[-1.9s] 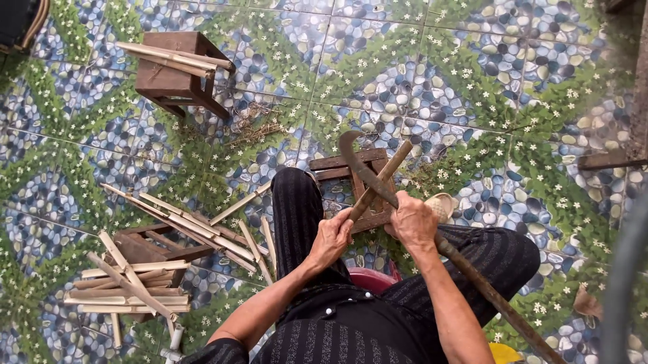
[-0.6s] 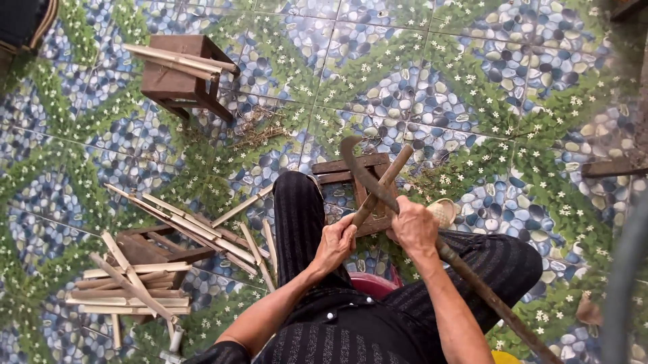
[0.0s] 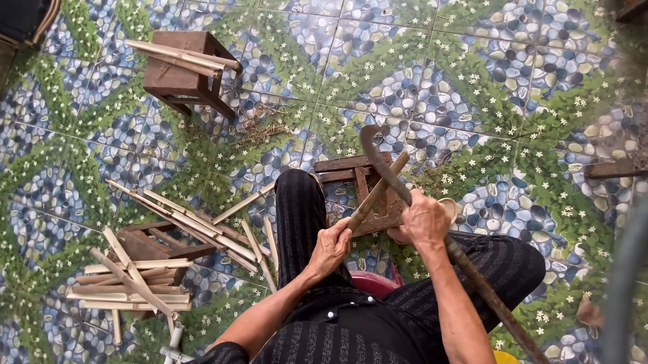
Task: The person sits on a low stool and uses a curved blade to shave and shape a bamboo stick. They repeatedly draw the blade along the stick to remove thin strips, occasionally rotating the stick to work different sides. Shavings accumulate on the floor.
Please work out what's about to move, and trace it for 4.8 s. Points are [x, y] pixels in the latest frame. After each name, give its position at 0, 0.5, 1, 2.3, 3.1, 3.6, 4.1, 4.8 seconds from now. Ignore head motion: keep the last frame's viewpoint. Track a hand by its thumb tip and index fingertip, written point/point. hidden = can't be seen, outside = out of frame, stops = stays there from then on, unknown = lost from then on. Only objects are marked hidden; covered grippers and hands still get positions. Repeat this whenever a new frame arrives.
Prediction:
long-handled curved blade: [447, 244] [468, 230] [448, 239] [444, 242] [439, 243] [433, 249] [452, 242] [450, 245]
split bamboo stick: [371, 202] [367, 215] [371, 211] [365, 205] [361, 207] [363, 201] [360, 210] [365, 204]
left hand: [352, 231]/[357, 220] [344, 248]/[354, 244] [351, 241]/[355, 230] [342, 235]/[351, 219] [338, 238]/[342, 225] [344, 230]/[350, 217] [343, 240]/[347, 227] [347, 233]/[354, 221]
right hand: [410, 205]/[410, 207] [437, 174]/[445, 189] [415, 206]/[413, 203] [407, 194]/[410, 206] [401, 201]/[401, 207] [391, 223]/[392, 220] [413, 199]/[414, 203] [410, 208]/[410, 208]

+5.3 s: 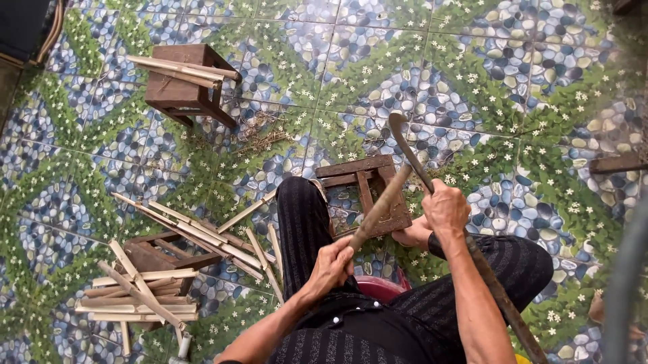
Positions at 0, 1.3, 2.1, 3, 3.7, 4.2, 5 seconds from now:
long-handled curved blade: [465, 238] [470, 237] [450, 253] [447, 253] [442, 255] [450, 256] [456, 246]
split bamboo stick: [372, 218] [369, 227] [363, 216] [365, 222] [361, 226] [362, 224] [363, 236]
left hand: [351, 250]/[360, 238] [354, 249]/[364, 243] [355, 225]/[364, 216] [359, 230]/[365, 222] [355, 236]/[363, 227] [356, 232]/[364, 225] [357, 241]/[367, 238]
right hand: [428, 193]/[429, 196] [434, 181]/[440, 190] [408, 206]/[413, 216] [407, 218]/[406, 221] [393, 227]/[402, 228] [404, 213]/[412, 222] [420, 211]/[418, 213]

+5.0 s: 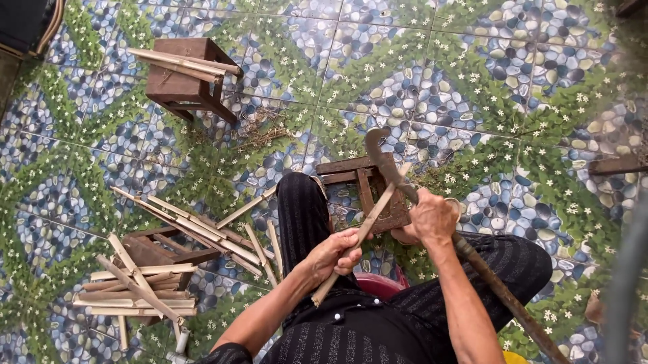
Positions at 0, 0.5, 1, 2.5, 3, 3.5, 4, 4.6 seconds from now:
long-handled curved blade: [456, 241] [460, 236] [463, 231] [450, 249] [465, 242] [471, 236] [464, 245] [440, 262]
split bamboo stick: [363, 232] [350, 230] [359, 237] [369, 205] [367, 216] [362, 216] [353, 219] [365, 214]
left hand: [358, 236]/[367, 233] [345, 238]/[354, 230] [348, 252]/[359, 248] [355, 231]/[359, 220] [349, 244]/[352, 230] [341, 246]/[345, 230] [350, 231]/[353, 216] [360, 234]/[366, 226]
right hand: [420, 206]/[418, 208] [426, 193]/[427, 196] [431, 185]/[432, 199] [412, 211]/[411, 211] [431, 197]/[434, 201] [434, 197]/[438, 201] [416, 202]/[425, 215] [394, 244]/[398, 234]

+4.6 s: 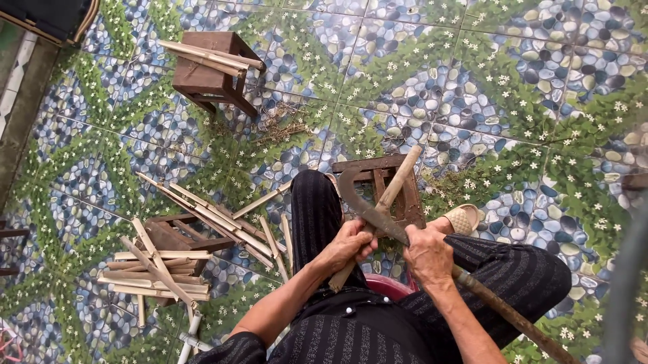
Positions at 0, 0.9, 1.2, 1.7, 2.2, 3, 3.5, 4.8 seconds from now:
long-handled curved blade: [453, 270] [483, 254] [464, 257] [444, 253] [456, 248] [431, 260] [442, 252] [422, 255]
split bamboo stick: [378, 216] [387, 217] [395, 214] [377, 216] [375, 214] [377, 211] [359, 225] [319, 167]
left hand: [372, 236]/[378, 228] [372, 244]/[380, 222] [373, 242]/[385, 234] [364, 228]/[373, 227] [361, 227]/[372, 222] [367, 220]/[375, 213] [347, 234]/[356, 225] [310, 204]/[310, 194]
right hand: [406, 249]/[411, 238] [446, 205]/[449, 212] [419, 225]/[423, 227] [401, 221]/[411, 233] [436, 198]/[421, 216] [397, 236]/[404, 226] [426, 216]/[421, 221] [412, 231]/[408, 224]

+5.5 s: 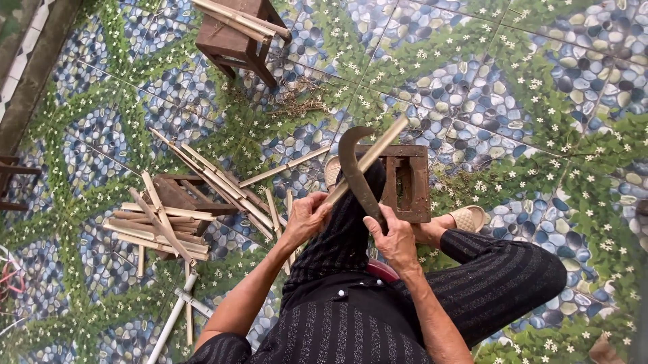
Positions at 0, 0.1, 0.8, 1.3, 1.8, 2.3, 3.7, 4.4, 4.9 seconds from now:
long-handled curved blade: [397, 248] [398, 247] [447, 242] [462, 240] [435, 254] [415, 249] [412, 242] [429, 239] [421, 233]
split bamboo stick: [359, 168] [367, 175] [374, 197] [372, 202] [361, 150] [354, 159] [361, 185] [346, 183] [371, 185]
left hand: [332, 205]/[334, 202] [332, 211]/[335, 209] [335, 219]/[338, 219] [325, 229]/[327, 231] [377, 195]/[372, 186] [379, 191]/[370, 185] [341, 180]/[346, 179] [322, 177]/[327, 178] [365, 176]/[368, 174]
right hand: [366, 217]/[375, 206] [366, 215]/[375, 204] [437, 197]/[446, 188] [460, 192]/[461, 191] [431, 202]/[420, 198] [387, 226]/[392, 210] [392, 204]/[395, 204] [419, 197]/[417, 201] [408, 200]/[406, 199]

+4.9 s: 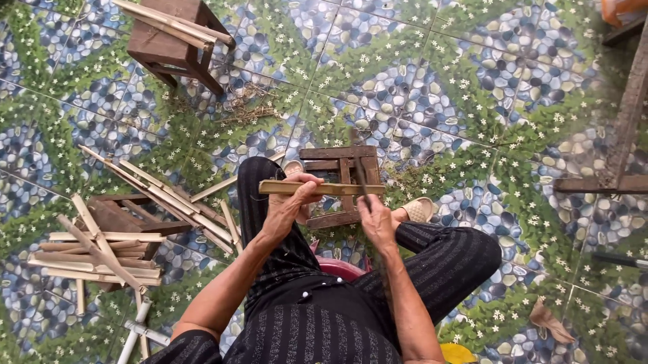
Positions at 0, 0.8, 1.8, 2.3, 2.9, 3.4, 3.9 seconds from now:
long-handled curved blade: [376, 231] [393, 248] [422, 244] [420, 229] [405, 230] [429, 238] [398, 237]
split bamboo stick: [322, 189] [317, 173] [325, 170] [336, 196] [346, 190] [343, 183] [255, 155]
left hand: [316, 181]/[319, 179] [311, 156]/[313, 155] [313, 190]/[321, 184] [313, 221]/[322, 219] [319, 216]/[330, 215] [314, 210]/[321, 211] [260, 170]/[260, 162]
right hand: [361, 201]/[359, 199] [385, 215]/[388, 209] [416, 200]/[423, 181] [393, 187]/[408, 164] [378, 194]/[391, 171] [425, 195]/[421, 179] [383, 197]/[386, 191]

